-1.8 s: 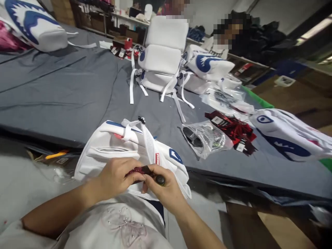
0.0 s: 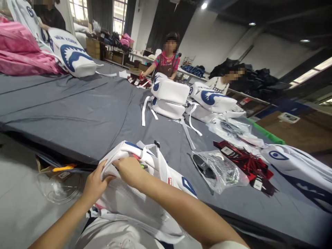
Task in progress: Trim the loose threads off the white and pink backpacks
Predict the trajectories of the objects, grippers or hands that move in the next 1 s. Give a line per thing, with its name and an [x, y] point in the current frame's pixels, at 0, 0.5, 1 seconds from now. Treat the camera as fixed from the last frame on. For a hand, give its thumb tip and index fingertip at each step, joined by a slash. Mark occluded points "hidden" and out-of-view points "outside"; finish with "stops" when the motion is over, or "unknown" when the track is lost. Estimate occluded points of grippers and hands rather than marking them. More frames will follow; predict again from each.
white shark-print backpack: [143, 185] [155, 184] outside
left hand: [112, 173]/[107, 160] [126, 182]/[130, 171] unknown
right hand: [121, 169]/[118, 167] [162, 206]/[161, 211] [215, 163]/[200, 153]

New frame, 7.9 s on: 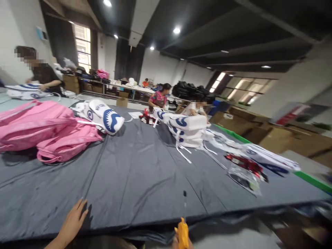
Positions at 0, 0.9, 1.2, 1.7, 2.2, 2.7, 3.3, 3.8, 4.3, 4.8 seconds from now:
yellow air blow gun: [183, 232] hidden hidden hidden [141, 185] [115, 203] [143, 174] [146, 186] [156, 193] [148, 229]
pink backpack: [70, 143] [68, 141] [69, 147] [100, 174] [109, 182] [107, 193] [109, 187] [112, 181] [115, 180] [117, 179]
left hand: [85, 210]/[86, 202] [82, 153]/[80, 140] [72, 169]/[80, 156] [102, 216]/[108, 194] [93, 191]/[89, 183] [81, 197]/[92, 211] [97, 189]/[96, 184] [118, 230]/[122, 207] [119, 195]/[120, 194] [89, 182]/[92, 184]

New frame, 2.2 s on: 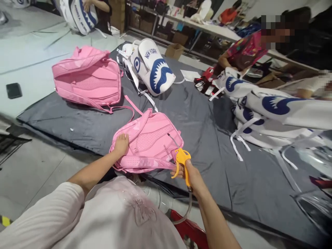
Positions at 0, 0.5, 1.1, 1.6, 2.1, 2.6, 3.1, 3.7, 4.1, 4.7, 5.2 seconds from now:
yellow air blow gun: [182, 160] [150, 162] [187, 151] [188, 165] [199, 176] [174, 194] [143, 173] [157, 184] [157, 176] [154, 188] [138, 190]
pink backpack: [147, 142] [145, 152] [146, 147] [149, 142] [153, 143] [156, 143] [157, 140] [160, 138] [163, 137] [161, 134] [161, 135]
left hand: [131, 143]/[128, 135] [122, 144]/[128, 156] [135, 144]/[133, 138] [146, 178]/[152, 165] [152, 156]/[152, 154] [129, 135]/[130, 137] [132, 135]/[133, 142] [134, 131]/[138, 139] [136, 132]/[143, 141] [136, 129]/[141, 138] [144, 142]/[143, 142]
right hand: [184, 158]/[176, 164] [151, 157]/[158, 162] [181, 153]/[187, 161] [189, 163]/[195, 175] [201, 175]/[204, 188] [176, 198]/[175, 203] [142, 176]/[143, 178] [153, 188]/[155, 194] [154, 178]/[157, 182] [152, 194]/[152, 198] [135, 191]/[134, 196]

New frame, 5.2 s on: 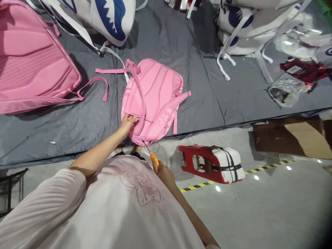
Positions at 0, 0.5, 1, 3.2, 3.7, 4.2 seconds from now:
yellow air blow gun: [154, 160] [159, 157] [167, 155] [165, 144] [171, 143] [177, 142]
pink backpack: [152, 101] [154, 97] hidden [176, 113] [167, 113] [155, 103]
left hand: [137, 117]/[136, 117] [155, 125]/[164, 114] unknown
right hand: [153, 163]/[153, 165] [159, 161]/[160, 161] [166, 159]/[167, 156] [174, 140]/[179, 142] unknown

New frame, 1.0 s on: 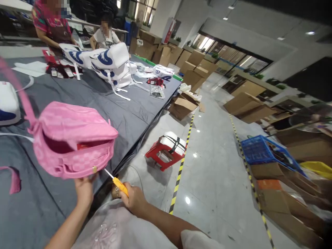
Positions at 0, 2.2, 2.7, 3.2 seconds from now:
yellow air blow gun: [120, 186] [113, 178] [118, 171] [123, 166]
pink backpack: hidden [87, 156] [78, 162] [65, 161]
right hand: [121, 192]/[122, 187] [119, 167]/[122, 166] unknown

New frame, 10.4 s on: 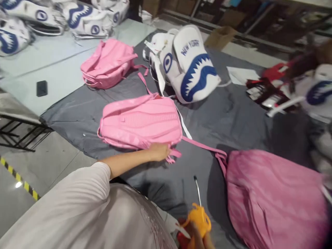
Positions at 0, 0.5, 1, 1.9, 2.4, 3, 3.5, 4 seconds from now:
yellow air blow gun: hidden [227, 237] outside outside outside [173, 240] [189, 246] [189, 226]
pink backpack: [141, 122] [180, 187] [178, 177] [181, 173] [186, 177] [194, 180] [200, 180] [180, 160]
left hand: [169, 150]/[165, 148] [141, 160]/[137, 157] [153, 163]/[154, 169] [172, 192]/[172, 190] [177, 203]/[178, 185] [158, 161]/[158, 171] [160, 161]/[169, 174] [146, 153]/[160, 161]

